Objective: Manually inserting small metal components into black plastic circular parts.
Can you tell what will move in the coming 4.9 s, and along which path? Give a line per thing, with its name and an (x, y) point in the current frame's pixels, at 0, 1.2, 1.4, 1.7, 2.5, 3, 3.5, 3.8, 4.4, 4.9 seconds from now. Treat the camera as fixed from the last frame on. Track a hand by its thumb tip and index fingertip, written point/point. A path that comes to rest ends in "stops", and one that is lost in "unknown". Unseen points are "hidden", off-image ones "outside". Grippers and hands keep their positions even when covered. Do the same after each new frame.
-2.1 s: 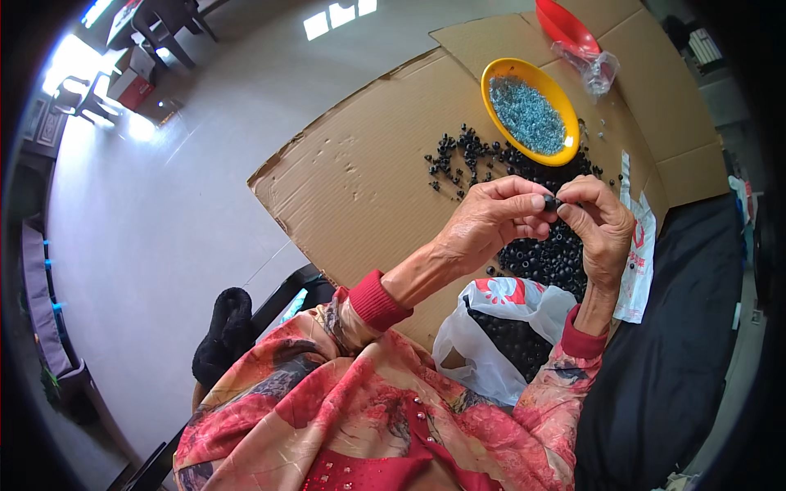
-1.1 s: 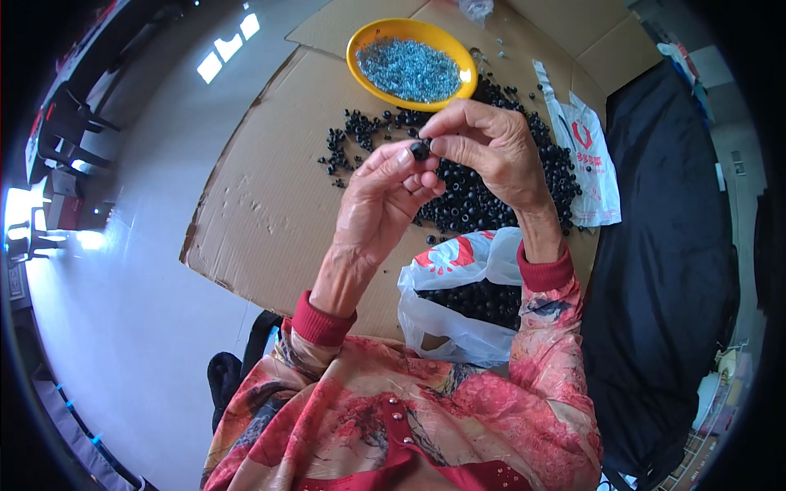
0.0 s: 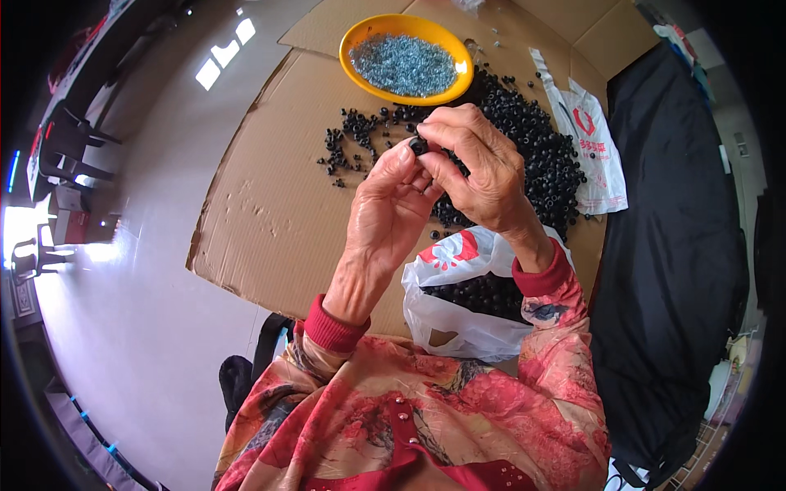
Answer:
black plastic circular part: (419, 145) (500, 256) hidden hidden hidden hidden hidden hidden hidden hidden
black plastic circular part: hidden hidden hidden hidden (452, 179) (435, 176) (427, 168) (421, 170) (402, 178) (368, 162)
left hand: (401, 152)/(412, 141) (352, 143)/(388, 142) (361, 159)/(385, 162) (374, 181)/(386, 180) (430, 181)/(444, 184) (416, 177)/(435, 175) (404, 164)/(429, 164) (410, 171)/(429, 170) (392, 179)/(404, 179) (357, 165)/(372, 159)
right hand: (430, 152)/(429, 132) (511, 263)/(502, 247) (494, 295)/(498, 284) (495, 214)/(497, 212) (458, 183)/(450, 174) (442, 189)/(441, 170) (434, 181)/(428, 155) (426, 181)/(423, 161) (437, 149)/(433, 142) (392, 126)/(394, 127)

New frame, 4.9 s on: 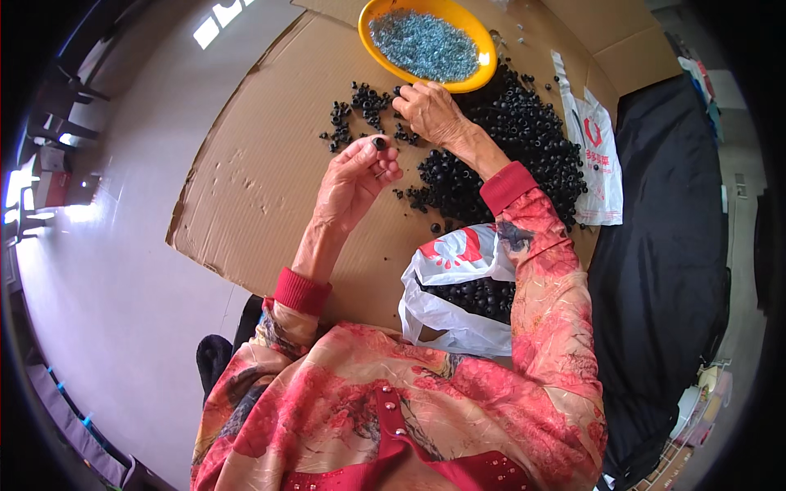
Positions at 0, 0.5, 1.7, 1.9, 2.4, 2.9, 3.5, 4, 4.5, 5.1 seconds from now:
black plastic circular part: (379, 144) (383, 137) (402, 152) (362, 123) (323, 92) (325, 96) (366, 90) (350, 96) (333, 103) (349, 109)
left hand: (367, 145)/(384, 141) (372, 139)/(389, 133) (389, 153)/(404, 150) (355, 128)/(365, 121) (318, 96)/(324, 90) (320, 98)/(327, 92) (360, 90)/(363, 84) (385, 147)/(390, 138) (329, 104)/(336, 99) (347, 110)/(351, 105)
right hand: (405, 106)/(407, 108) (409, 122)/(408, 114) (413, 143)/(410, 137) (412, 141)/(409, 128) (401, 152)/(401, 130) (408, 114)/(399, 109) (386, 130)/(387, 131) (402, 122)/(408, 121) (430, 132)/(436, 132) (424, 121)/(427, 126)

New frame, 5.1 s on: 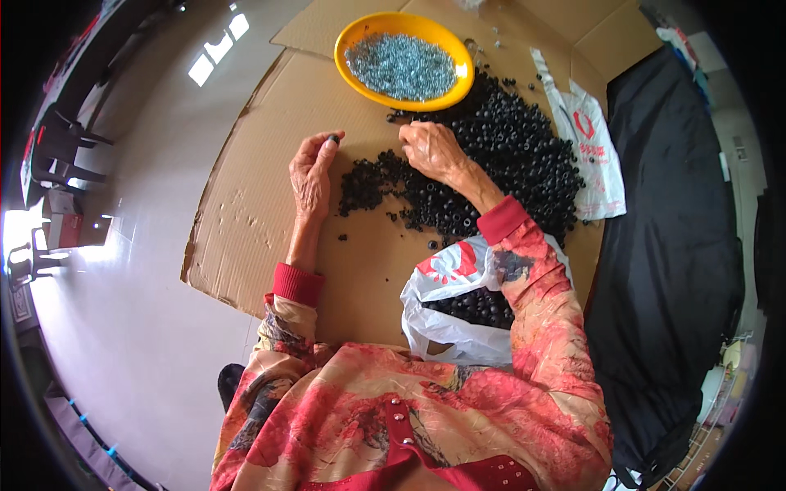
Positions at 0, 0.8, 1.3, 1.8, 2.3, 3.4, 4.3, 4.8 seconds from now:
black plastic circular part: (335, 139) (344, 136) (347, 137) (343, 136) (350, 135) (342, 83) stops
left hand: (333, 140)/(337, 135) (342, 140)/(348, 133) (343, 142)/(348, 137) (342, 141)/(347, 136) (346, 139)/(349, 135) (337, 82)/(343, 78) (339, 84)/(346, 79) (339, 91)/(344, 83)
right hand: (409, 140)/(413, 144) (394, 141)/(390, 131) (402, 157)/(407, 154) (422, 142)/(426, 142) (445, 158)/(451, 157) (465, 75)/(464, 76) (472, 95)/(474, 90) (475, 97)/(477, 92)

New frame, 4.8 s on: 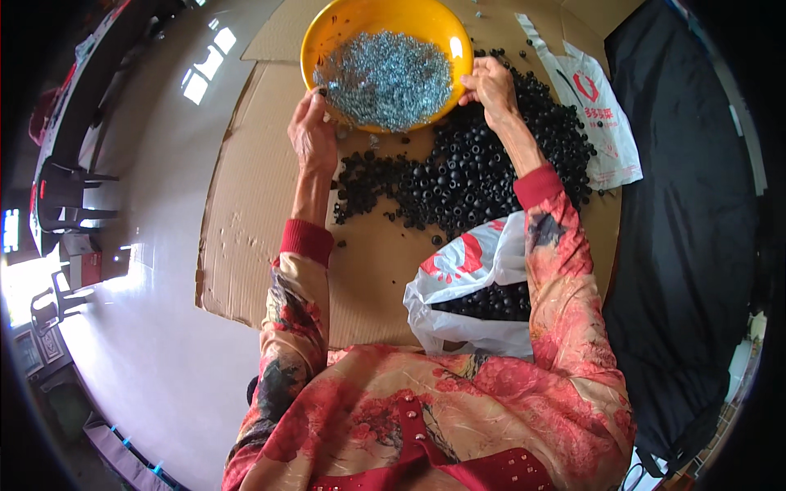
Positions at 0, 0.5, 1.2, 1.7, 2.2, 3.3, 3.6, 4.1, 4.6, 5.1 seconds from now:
black plastic circular part: (322, 91) (323, 88) (317, 82) (320, 70) (316, 72) hidden hidden hidden hidden hidden
left hand: (316, 97)/(321, 87) (318, 93)/(325, 85) (309, 85)/(319, 78) (313, 72)/(323, 68) (307, 71)/(319, 69) (340, 152)/(336, 144) (386, 184)/(385, 172) (416, 204)/(416, 191) (390, 206)/(391, 195) (402, 212)/(398, 199)
right hand: (462, 76)/(464, 70) (462, 72)/(462, 65) (457, 68)/(456, 62) (451, 60)/(449, 59) (457, 60)/(455, 61) (424, 126)/(416, 112) (436, 178)/(428, 158) (411, 126)/(403, 124) (431, 121)/(428, 117) (435, 126)/(433, 124)

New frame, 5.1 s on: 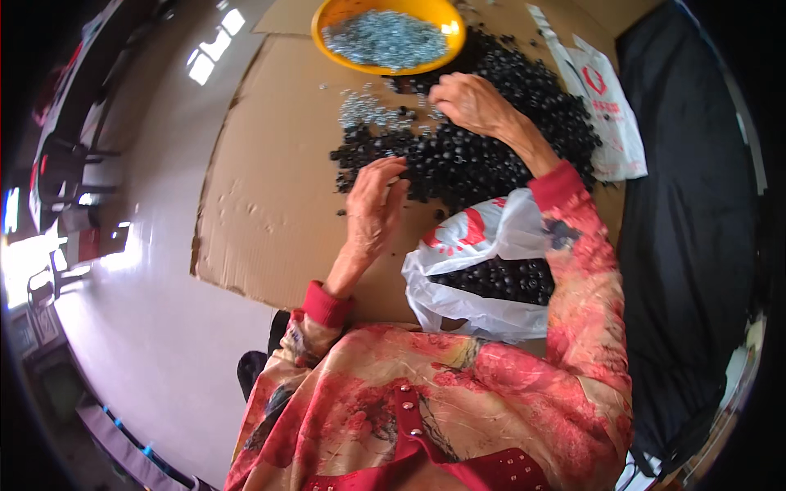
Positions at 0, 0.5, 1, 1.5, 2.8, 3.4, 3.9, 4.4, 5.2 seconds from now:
black plastic circular part: hidden (395, 171) (367, 149) (383, 132) (362, 135) (360, 134) (346, 123) (315, 141) (326, 136)
left hand: (404, 184)/(401, 170) (393, 177)/(399, 167) (358, 154)/(373, 142) (372, 137)/(389, 127) (350, 139)/(371, 130) (347, 141)/(364, 129) (329, 131)/(350, 119) (301, 148)/(319, 141) (312, 143)/(330, 135)
right hand: (441, 103)/(439, 101) (434, 110)/(434, 109) (407, 109)/(411, 107) (398, 120)/(397, 115) (398, 146)/(372, 125) (388, 159)/(363, 126) (417, 39)/outside (434, 118)/(431, 118) (403, 161)/(408, 160)

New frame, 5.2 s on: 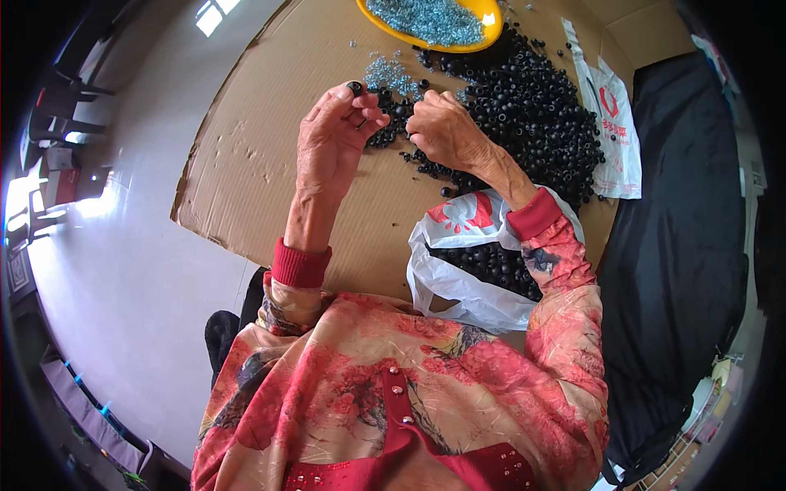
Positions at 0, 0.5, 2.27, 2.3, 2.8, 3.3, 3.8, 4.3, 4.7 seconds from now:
black plastic circular part: (355, 88) (351, 83) (458, 94) (457, 94) (456, 95) (458, 100) (457, 97) (458, 103) (466, 113)
left hand: (339, 92)/(359, 89) (337, 89)/(358, 85) (441, 101)/(457, 86) (440, 101)/(458, 86) (438, 101)/(455, 88) (433, 98)/(460, 94) (431, 94)/(457, 90) (435, 104)/(458, 95) (448, 109)/(465, 104)
right hand: (418, 134)/(424, 134) (415, 137)/(418, 133) (479, 96)/(477, 80) (478, 95)/(476, 79) (475, 88)/(475, 81) (478, 95)/(477, 84) (474, 101)/(481, 81) (467, 116)/(478, 89) (473, 124)/(483, 104)

